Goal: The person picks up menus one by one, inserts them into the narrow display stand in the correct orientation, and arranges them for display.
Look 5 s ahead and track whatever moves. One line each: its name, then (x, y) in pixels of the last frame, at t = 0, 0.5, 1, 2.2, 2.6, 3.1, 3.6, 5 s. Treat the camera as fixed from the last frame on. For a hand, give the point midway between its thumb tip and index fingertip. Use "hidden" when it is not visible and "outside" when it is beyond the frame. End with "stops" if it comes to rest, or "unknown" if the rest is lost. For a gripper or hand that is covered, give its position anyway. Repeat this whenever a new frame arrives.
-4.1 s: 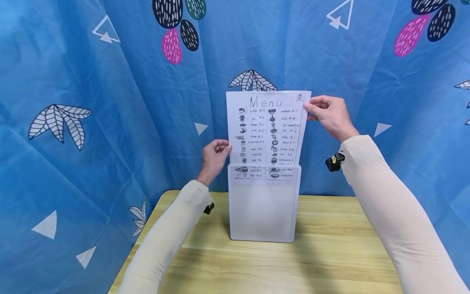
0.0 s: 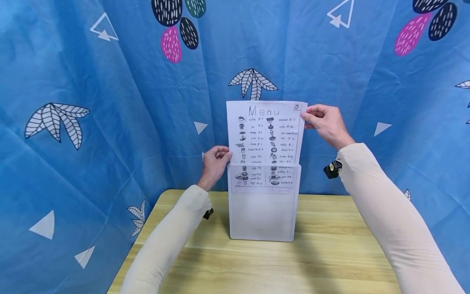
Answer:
white paper menu sheet: (265, 149) (265, 149) (265, 149) (265, 154) (265, 156) (265, 158) (265, 159) (264, 165)
left hand: (227, 151) (224, 122) (226, 108) (223, 111) (224, 113) (224, 116) (227, 120) (224, 126)

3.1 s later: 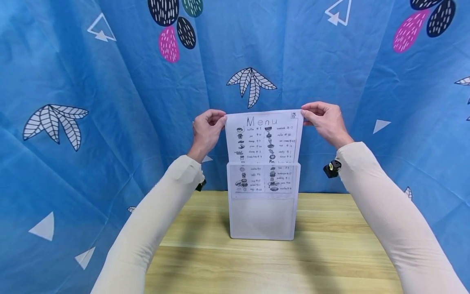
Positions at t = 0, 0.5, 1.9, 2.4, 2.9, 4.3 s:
white paper menu sheet: (264, 157) (263, 158) (262, 164) (263, 166) (263, 167) (263, 173)
left hand: (223, 115) (225, 119) (223, 125) (223, 127) (224, 128) (226, 134)
right hand: (299, 110) (299, 112) (297, 119) (297, 121) (297, 124) (297, 130)

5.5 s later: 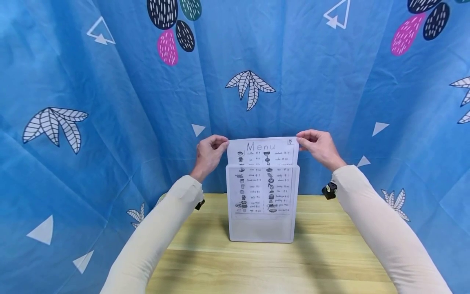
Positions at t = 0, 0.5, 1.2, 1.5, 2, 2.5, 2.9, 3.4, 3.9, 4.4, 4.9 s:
white paper menu sheet: (262, 180) (262, 182) (262, 184) (263, 185) (262, 188) (263, 190) (263, 191) (262, 194) (262, 196) stops
left hand: (225, 142) (225, 144) (225, 146) (226, 147) (226, 149) (226, 151) (226, 153) (226, 155) (226, 158) stops
right hand: (295, 138) (295, 140) (294, 142) (294, 144) (294, 146) (294, 149) (294, 151) (293, 154) (293, 157) (292, 159) (292, 161)

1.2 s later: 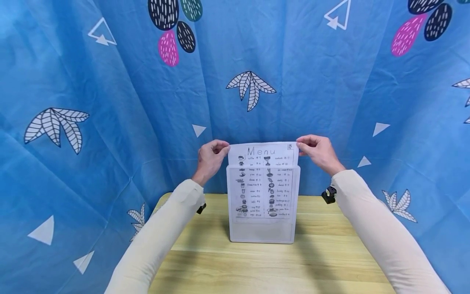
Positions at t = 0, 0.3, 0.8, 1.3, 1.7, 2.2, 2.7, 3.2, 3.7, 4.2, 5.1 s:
white paper menu sheet: (263, 185) (263, 186) (263, 188) (263, 190) (263, 192) (263, 194) (263, 197) (263, 198) (262, 199) (262, 201) (261, 204)
left hand: (226, 147) (226, 148) (227, 150) (227, 152) (227, 153) (227, 156) (227, 158) (227, 159) (227, 161) (227, 163) (227, 166)
right hand: (295, 143) (295, 145) (295, 147) (295, 150) (294, 152) (294, 155) (293, 157) (293, 159) (293, 161) (293, 163) (293, 165)

